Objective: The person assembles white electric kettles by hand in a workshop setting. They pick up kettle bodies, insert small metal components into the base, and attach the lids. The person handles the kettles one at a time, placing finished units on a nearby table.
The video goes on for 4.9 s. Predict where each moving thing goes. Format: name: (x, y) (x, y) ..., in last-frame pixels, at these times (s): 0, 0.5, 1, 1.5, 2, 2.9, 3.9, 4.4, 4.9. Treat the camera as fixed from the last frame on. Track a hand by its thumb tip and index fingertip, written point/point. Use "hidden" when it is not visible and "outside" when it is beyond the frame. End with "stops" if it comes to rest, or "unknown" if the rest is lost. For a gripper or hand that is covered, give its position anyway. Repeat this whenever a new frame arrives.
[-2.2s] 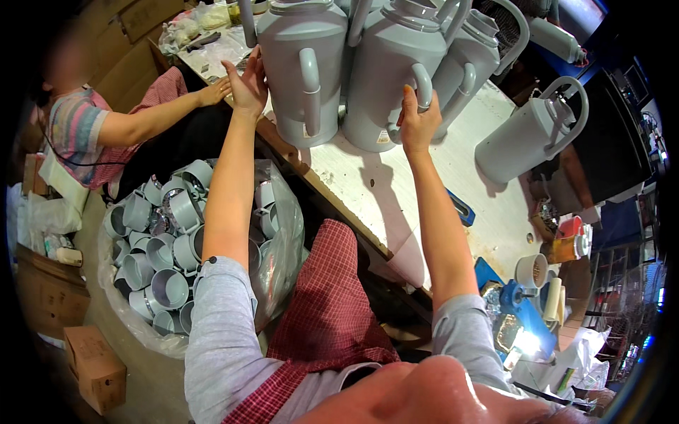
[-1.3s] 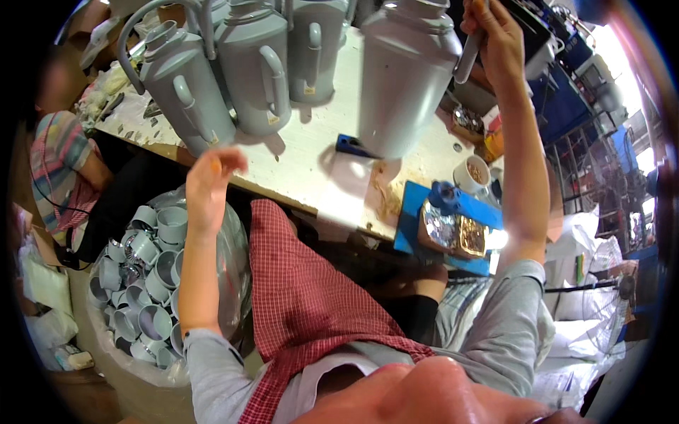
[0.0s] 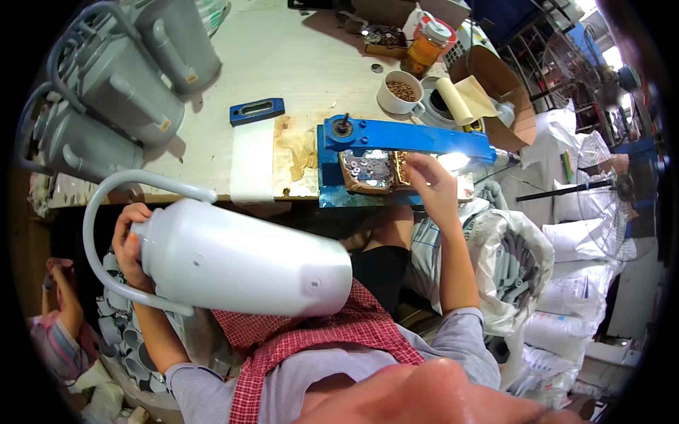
grey kettle body with loop handle: (244, 260) (214, 234) (215, 217) (222, 209) (235, 201) (388, 146) (388, 143) (369, 137) (372, 141)
left hand: (135, 239)/(146, 221) (123, 274)/(128, 252) (126, 271)/(133, 247) (133, 262)/(139, 242) (134, 252)/(140, 229) (270, 135)/(274, 117) (253, 123)/(262, 111) (246, 118)/(257, 105) (252, 124)/(258, 107)
right hand: (408, 165)/(408, 157) (350, 115)/(356, 114) (371, 166)/(371, 160) (380, 166)/(378, 162) (368, 117)/(362, 110) (484, 184)/(481, 175) (459, 193)/(473, 178) (504, 265)/(511, 261) (535, 272)/(549, 270)

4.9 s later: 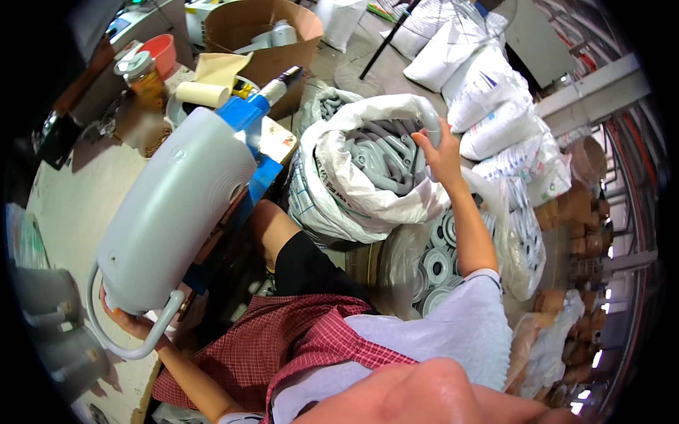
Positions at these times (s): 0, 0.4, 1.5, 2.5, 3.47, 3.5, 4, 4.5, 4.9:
grey kettle body with loop handle: (175, 212) (172, 216) (135, 261) (132, 264) (140, 258) (142, 257) (154, 317) (165, 330) (168, 335)
grey plastic side handle: (431, 132) (256, 90) (112, 230) (118, 230) (119, 227) (117, 228) (93, 310) (110, 335) (118, 339)
left hand: (111, 306)/(104, 283) (124, 296)/(112, 271) (131, 289)/(111, 275) (131, 289)/(111, 278) (123, 287)/(106, 273) (120, 288)/(106, 274) (141, 418)/(128, 401) outside/(152, 414) outside/(155, 419)
right hand: (415, 138)/(428, 122) (264, 118)/(246, 82) (127, 239)/(101, 227) (128, 237)/(108, 222) (126, 244)/(115, 212) (126, 246)/(114, 212) (187, 220)/(176, 213) (228, 181)/(222, 177) (147, 234)/(147, 231)

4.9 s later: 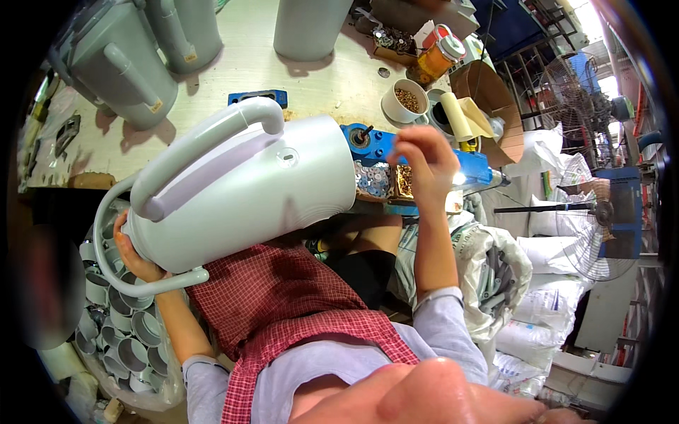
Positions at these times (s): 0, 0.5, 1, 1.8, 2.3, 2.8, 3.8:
grey kettle body with loop handle: (244, 193) (241, 194) (227, 199) (240, 195) (245, 186) (304, 155) (304, 159)
grey plastic side handle: (202, 136) (194, 140) (175, 136) (191, 133) (195, 124) (284, 107) (243, 100)
left hand: (117, 236)/(127, 213) (116, 236)/(124, 211) (108, 248)/(113, 222) (118, 234)/(127, 212) (120, 227)/(123, 204) (147, 173)/(161, 151) (158, 153)/(170, 132)
right hand: (393, 147)/(396, 147) (363, 129)/(370, 127) (382, 178)/(377, 173) (382, 179)/(384, 175) (388, 135)/(386, 121) (405, 185)/(413, 178) (386, 116)/(377, 78)

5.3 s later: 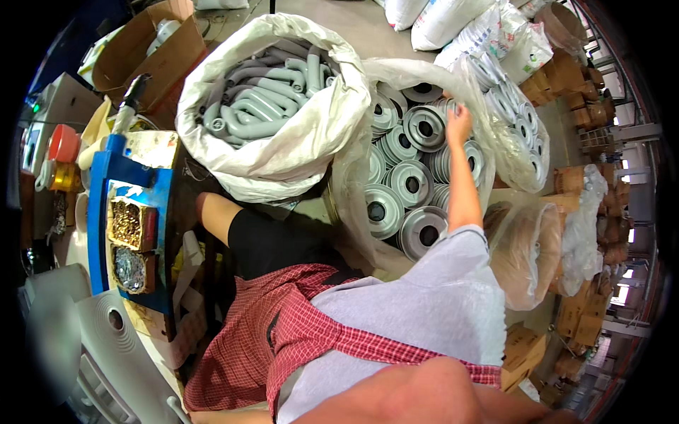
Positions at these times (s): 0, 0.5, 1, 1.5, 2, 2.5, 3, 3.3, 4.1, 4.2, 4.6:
grey kettle body with loop handle: (122, 355) (146, 404) (208, 348) (211, 366) (226, 374) (212, 397) (209, 389) (214, 394) outside (270, 412) (261, 395)
grey plastic side handle: (98, 390) outside (168, 410) (189, 394) (227, 379) (196, 422) (195, 423) outside outside outside (259, 406)
round grey base cap: hidden (446, 110) (246, 142) (159, 297) (163, 307) (150, 332) (143, 321) (146, 321) (272, 349) (275, 332) (272, 311)
sheet of sticker labels: hidden hidden hidden (145, 417) (145, 417) (145, 417) (145, 417) (145, 417) (158, 355) (154, 347) (159, 350)
left hand: (146, 354)/(137, 344) (168, 389)/(159, 379) (197, 423)/(186, 412) outside outside outside outside outside outside outside outside
right hand: (449, 108)/(459, 105) (446, 127)/(457, 109) (273, 248)/(240, 177) (204, 370)/(145, 360) (179, 374)/(151, 353) (196, 394)/(141, 381) (196, 385)/(146, 388) (193, 388)/(153, 379) (179, 353)/(169, 358) (175, 346)/(168, 350) (185, 344)/(185, 350)

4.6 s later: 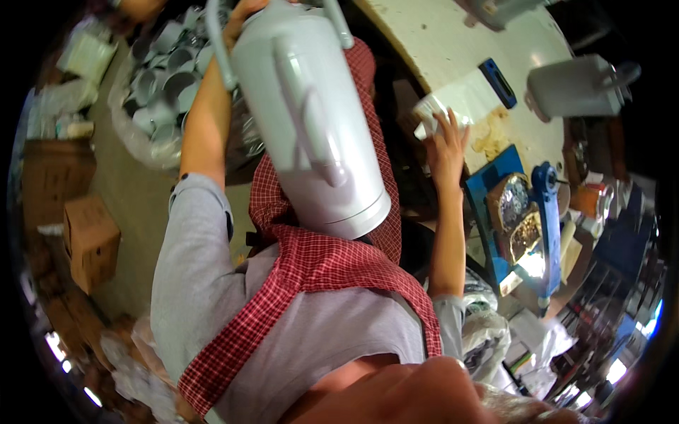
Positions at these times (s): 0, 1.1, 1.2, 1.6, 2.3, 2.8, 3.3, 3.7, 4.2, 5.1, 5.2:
grey kettle body with loop handle: (308, 117) (325, 124) (325, 120) outside outside stops
grey kettle body with loop handle: (573, 89) (573, 89) (573, 89) (573, 89) (573, 89) (573, 89) (573, 89) (573, 89) (573, 89) (548, 97) (458, 164)
grey plastic side handle: (308, 111) (359, 102) (358, 103) outside outside outside outside outside outside hidden hidden
round grey base cap: (359, 219) (348, 226) (348, 225) (380, 114) outside outside outside outside outside hidden hidden
sheet of sticker labels: (456, 103) (449, 108) (449, 108) (449, 108) (449, 108) (464, 101) (480, 136) (441, 112) (449, 111) (472, 108) (475, 107)
blue slotted metal block: (498, 83) (498, 83) (498, 83) (498, 83) (492, 77) (543, 99) (543, 99) (518, 95) (489, 77) (491, 83) (491, 83)
small yellow and white sticker: hidden (349, 211) (356, 203) (410, 83) hidden hidden hidden hidden hidden hidden hidden
left hand: outside/(298, 3) outside/(322, 2) outside/(321, 2) unknown
right hand: (433, 139)/(433, 135) (357, 198)/(369, 161) (355, 215)/(382, 183) (466, 152)/(493, 126) (484, 90)/(497, 80) (470, 114)/(487, 101) (537, 132)/(544, 122) (512, 100)/(531, 103) (491, 81)/(512, 71) (658, 182)/(651, 146) (622, 206)/(611, 174)

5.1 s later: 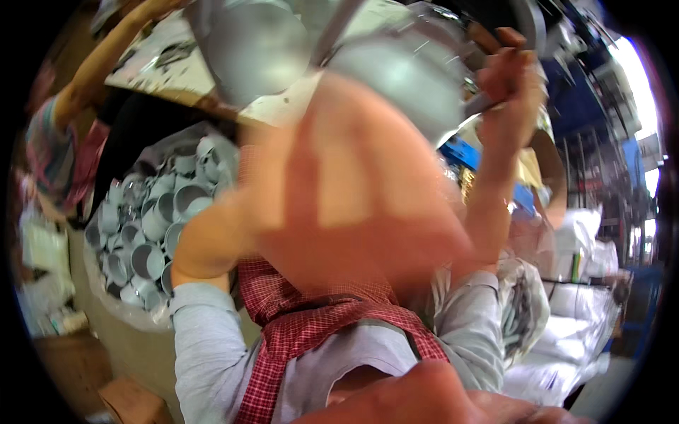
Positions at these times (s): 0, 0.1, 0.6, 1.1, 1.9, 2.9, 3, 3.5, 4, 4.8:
grey kettle body with loop handle: (398, 85) (371, 198) (352, 226) (353, 217) (332, 220) (312, 211) (310, 202) (318, 161) (418, 152) (456, 177)
sheet of sticker labels: (359, 137) (360, 135) (368, 126) stops
left hand: (383, 225)/(407, 142) (266, 49)/(291, 21) (368, 161)/(372, 134) (374, 146)/(380, 131) (322, 138)/(326, 126) (269, 125)/(279, 114) (234, 117)/(251, 109) (218, 119)/(233, 110) (328, 90)/(333, 81) (404, 115)/(401, 104)
right hand: (529, 52)/(502, 32) (508, 113)/(481, 99) (470, 189)/(474, 181) (472, 198)/(476, 193) (462, 132)/(464, 135) (459, 188)/(458, 182) (472, 176)/(475, 166) (470, 146)/(469, 134) (495, 203)/(496, 197) (519, 222)/(521, 218)

